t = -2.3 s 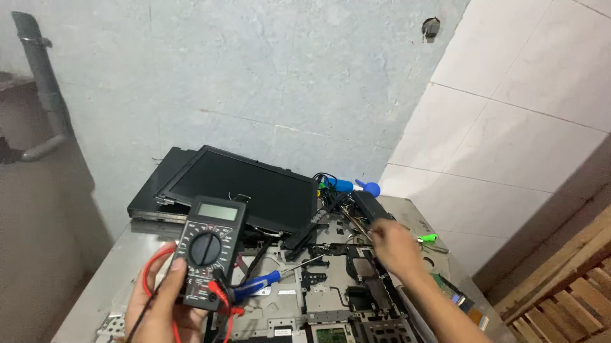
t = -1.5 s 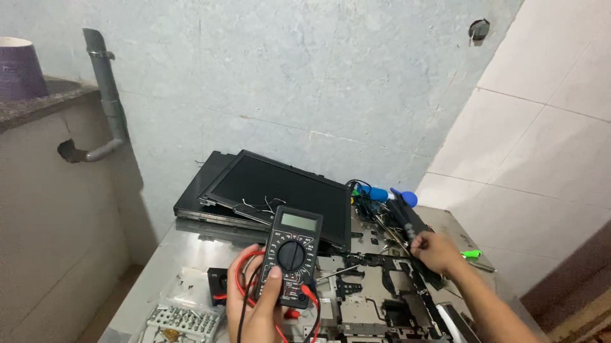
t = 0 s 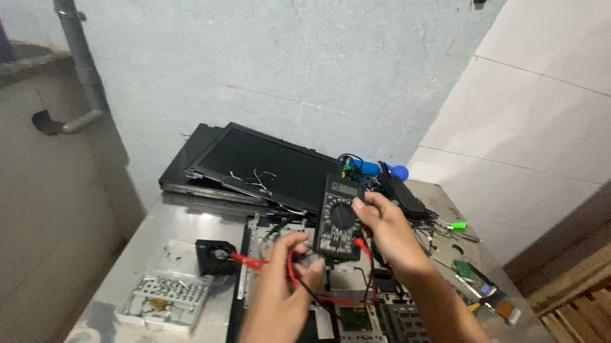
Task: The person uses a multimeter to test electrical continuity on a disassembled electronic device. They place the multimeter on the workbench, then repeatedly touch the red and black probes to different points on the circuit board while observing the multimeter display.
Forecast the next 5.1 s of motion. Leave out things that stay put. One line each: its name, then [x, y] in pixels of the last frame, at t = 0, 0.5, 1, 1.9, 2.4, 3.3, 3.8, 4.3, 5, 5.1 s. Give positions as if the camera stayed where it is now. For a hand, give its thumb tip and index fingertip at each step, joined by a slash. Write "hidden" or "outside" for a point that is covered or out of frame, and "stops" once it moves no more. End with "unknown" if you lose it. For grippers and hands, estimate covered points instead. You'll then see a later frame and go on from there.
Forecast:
red test probe with lead: [248, 260] [259, 267] [246, 252] [293, 300] [302, 327] [297, 272] outside [378, 310] [439, 316] [426, 300]
black test probe with lead: [275, 232] [275, 232] [275, 232] [324, 254] [355, 268] [482, 197] [606, 256] [596, 332] hidden hidden
left hand: [319, 266]/[310, 238] [315, 288]/[324, 263] [286, 258]/[307, 250] [273, 263]/[285, 255] [312, 300]/[289, 228] [300, 285]/[297, 293] [326, 274]/[305, 315] [409, 273]/[389, 272] [467, 227]/[478, 251] [458, 220]/[468, 241]
right hand: [356, 202]/[354, 198] [345, 205]/[352, 202] [355, 213]/[358, 209] [302, 309]/[293, 300] [413, 271]/[390, 258] [572, 230]/[543, 222] [606, 238]/[574, 215] outside/[572, 257] [487, 312]/[499, 304] [493, 314]/[491, 282]

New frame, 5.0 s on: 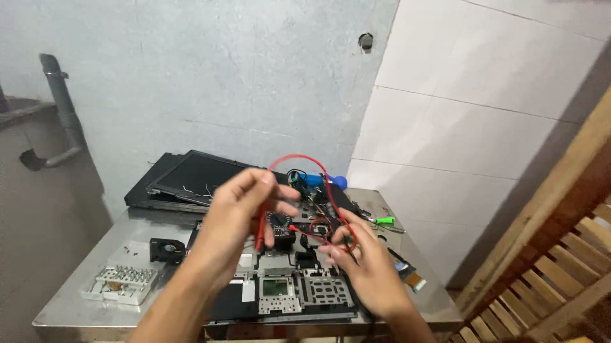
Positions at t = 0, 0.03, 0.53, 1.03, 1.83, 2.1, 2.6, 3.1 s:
red test probe with lead: [261, 229] [253, 220] [255, 239] outside [253, 247] [247, 236] [242, 218] [212, 243]
black test probe with lead: hidden hidden hidden hidden hidden [275, 220] [293, 238] [306, 251]
left hand: [273, 177]/[283, 191] [269, 174]/[278, 186] [282, 195]/[287, 207] outside [260, 188]/[272, 196] [268, 196]/[286, 205] [241, 214]/[266, 242] [215, 203]/[249, 217]
right hand: [330, 246]/[340, 242] [335, 247]/[339, 229] [363, 286]/[355, 277] [367, 241]/[374, 213] [308, 228]/[301, 229] [277, 230]/[278, 230] [313, 236]/[292, 240] [311, 288]/[305, 280]

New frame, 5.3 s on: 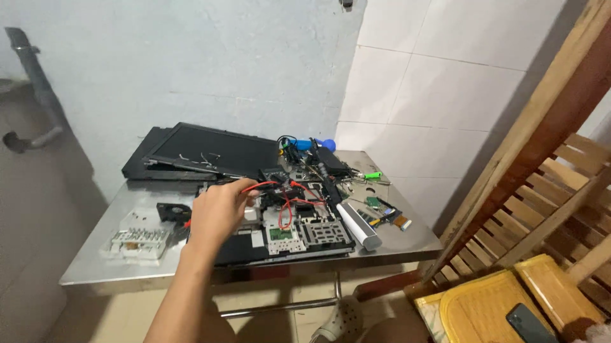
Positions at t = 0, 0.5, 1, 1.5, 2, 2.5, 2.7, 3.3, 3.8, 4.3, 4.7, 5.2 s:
red test probe with lead: [193, 221] [192, 209] [269, 171] [287, 190] [295, 204] [304, 210] [301, 210] [301, 212] [298, 219] stops
black test probe with lead: [265, 191] [264, 172] [271, 120] [277, 157] [280, 199] [257, 215] [259, 217] [260, 218] [260, 223] stops
left hand: [253, 192]/[254, 188] [236, 196]/[260, 173] [261, 163]/[279, 122] [295, 168]/[293, 145] [277, 194]/[280, 194] [260, 213]/[250, 200] [262, 215]/[255, 208] [263, 218]/[258, 213] [267, 223]/[259, 217] stops

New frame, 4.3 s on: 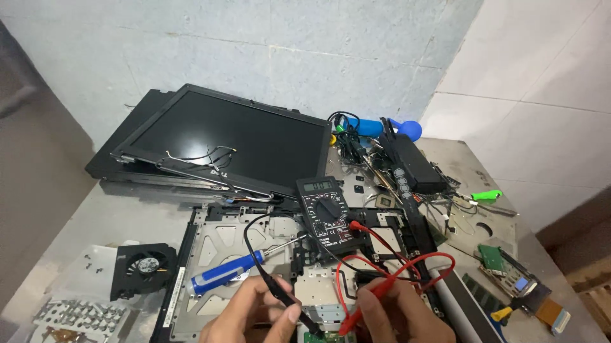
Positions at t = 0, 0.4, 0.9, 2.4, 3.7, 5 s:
red test probe with lead: [366, 305] [364, 308] [362, 310] [358, 311] [368, 324] [391, 300]
right hand: [359, 290]/[358, 294] [358, 292]/[357, 298] [355, 290]/[353, 302] [347, 291]/[347, 304] outside/[345, 332] [381, 280]/[386, 294]

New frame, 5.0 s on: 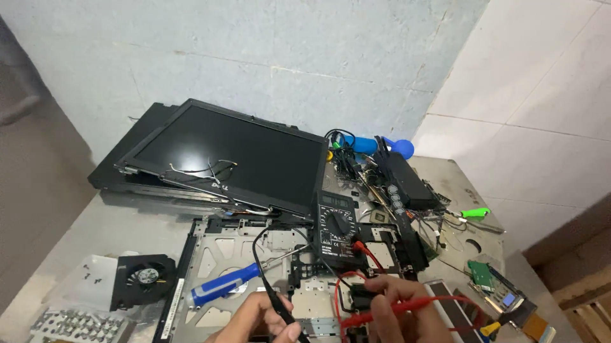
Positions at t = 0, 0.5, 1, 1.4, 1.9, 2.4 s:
black digital multimeter: [338, 229] [338, 229] [315, 234] [297, 237] [297, 245] [264, 211]
red test probe with lead: [384, 312] [414, 301] [350, 209] [334, 209] [341, 217] [310, 211]
black test probe with lead: [284, 314] [274, 306] [263, 298] [254, 291] [268, 280] [267, 283]
blue-handled screwdriver: [234, 281] [234, 281] [234, 281] [229, 272] [251, 272] [262, 283]
right hand: [375, 292]/[379, 306] [404, 268]/[384, 276] [308, 224]/[347, 203] [294, 227]/[311, 209] [302, 221]/[298, 217] [272, 194]/[288, 186]

